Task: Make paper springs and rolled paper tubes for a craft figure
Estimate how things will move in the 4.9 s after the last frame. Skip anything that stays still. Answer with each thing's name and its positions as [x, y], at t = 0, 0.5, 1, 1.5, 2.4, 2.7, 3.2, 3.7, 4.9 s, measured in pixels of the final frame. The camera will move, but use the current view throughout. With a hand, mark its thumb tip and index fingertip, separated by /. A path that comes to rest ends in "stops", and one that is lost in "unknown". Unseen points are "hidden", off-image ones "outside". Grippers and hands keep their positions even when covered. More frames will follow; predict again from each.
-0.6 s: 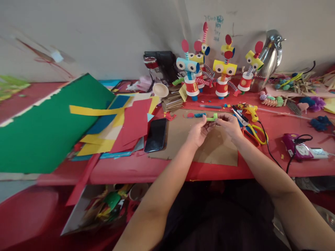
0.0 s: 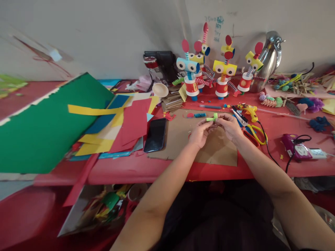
right hand: [214, 119]/[216, 118] [213, 119]/[216, 119] [213, 118]/[217, 119] [212, 121]/[214, 120] [212, 121]/[211, 117] [213, 120]/[214, 119] [213, 119]/[215, 119] [213, 122]/[213, 121] [213, 122]/[209, 118]

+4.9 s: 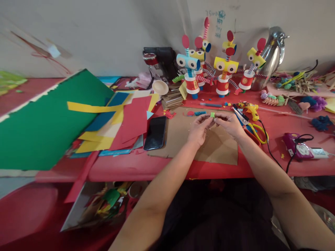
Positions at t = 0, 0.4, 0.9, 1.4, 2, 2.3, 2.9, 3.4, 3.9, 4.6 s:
light green folded paper spring: [213, 115] [213, 117] [210, 116] [209, 116] [203, 113] [201, 111] [203, 112] [204, 112] stops
scissors with red and yellow handles: [248, 124] [248, 124] [248, 124] [248, 124] [246, 124] [246, 124] [229, 138] stops
left hand: [213, 117]/[209, 116] [217, 120]/[212, 113] [213, 118]/[210, 113] [211, 117]/[207, 115] [203, 115]/[201, 108] [200, 114]/[199, 104] [202, 115]/[200, 111] [202, 117]/[201, 109] [203, 117]/[202, 110] [205, 117]/[202, 113]
right hand: [213, 120]/[209, 116] [214, 122]/[214, 114] [213, 121]/[212, 115] [215, 119]/[211, 113] [252, 135]/[251, 127] [252, 137]/[251, 126] [229, 151]/[233, 137] [229, 147]/[229, 136] [230, 147]/[229, 134] [232, 148]/[229, 135]

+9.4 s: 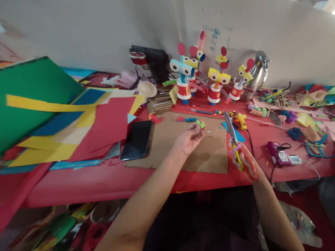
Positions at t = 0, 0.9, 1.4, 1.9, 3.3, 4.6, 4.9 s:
light green folded paper spring: [201, 124] [197, 122] [197, 121] [197, 121] [213, 134] [206, 127] [204, 127]
left hand: [199, 127]/[196, 124] [196, 124]/[195, 121] [198, 123]/[193, 123] [199, 122]/[193, 123] [215, 139]/[213, 132] [210, 131]/[207, 126] [208, 131]/[204, 127]
right hand: [237, 152]/[231, 144] [230, 136]/[227, 133] [219, 127]/[216, 128] [218, 126]/[217, 129] [222, 119]/[218, 119] [207, 128]/[204, 129] [206, 130]/[201, 128]

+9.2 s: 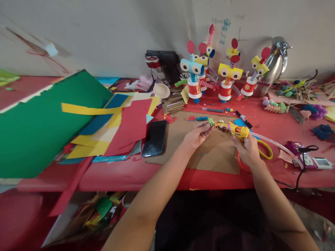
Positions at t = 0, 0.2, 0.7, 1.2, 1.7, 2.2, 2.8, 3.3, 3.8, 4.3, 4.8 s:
light green folded paper spring: [211, 122] [211, 122] [209, 119] [210, 120] [214, 123] [215, 126] [215, 126] [217, 130] stops
yellow hot glue gun: [237, 130] [236, 129] [259, 118] [253, 114] [259, 122] stops
left hand: [209, 125]/[208, 122] [209, 125]/[207, 122] [209, 122]/[208, 121] [210, 122]/[208, 120] [213, 125]/[213, 122] [213, 127]/[214, 119] [212, 127]/[210, 124] [217, 131]/[214, 129] stops
right hand: [232, 136]/[233, 138] [232, 136]/[233, 137] [256, 119]/[257, 127] [242, 114]/[241, 116] [215, 132]/[217, 124] [215, 131]/[213, 126] [216, 130]/[214, 128] [219, 127]/[217, 129] [219, 132]/[215, 132] stops

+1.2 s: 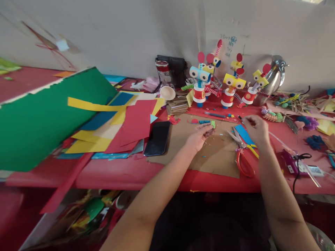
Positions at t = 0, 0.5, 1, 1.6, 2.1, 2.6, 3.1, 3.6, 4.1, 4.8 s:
light green folded paper spring: [213, 124] [217, 128] [217, 131] [218, 130] [220, 134] [218, 136] [217, 136] [218, 136] [218, 132] [219, 132]
yellow hot glue gun: [253, 121] [258, 130] stops
left hand: [213, 126]/[211, 125] [216, 129]/[216, 127] [215, 132]/[217, 124] [215, 132]/[213, 129] [220, 135]/[217, 133] [219, 137]/[216, 134] [217, 137]/[216, 134] [218, 135]/[217, 133] [218, 134]/[215, 130] [220, 137]/[218, 131]
right hand: [243, 121]/[242, 123] [218, 136]/[220, 129] [218, 135]/[216, 131] [219, 135]/[216, 132] [222, 132]/[220, 133] [221, 136]/[217, 136] [220, 136]/[216, 138] [222, 136]/[217, 139] [218, 135]/[220, 128] [218, 134]/[217, 136]

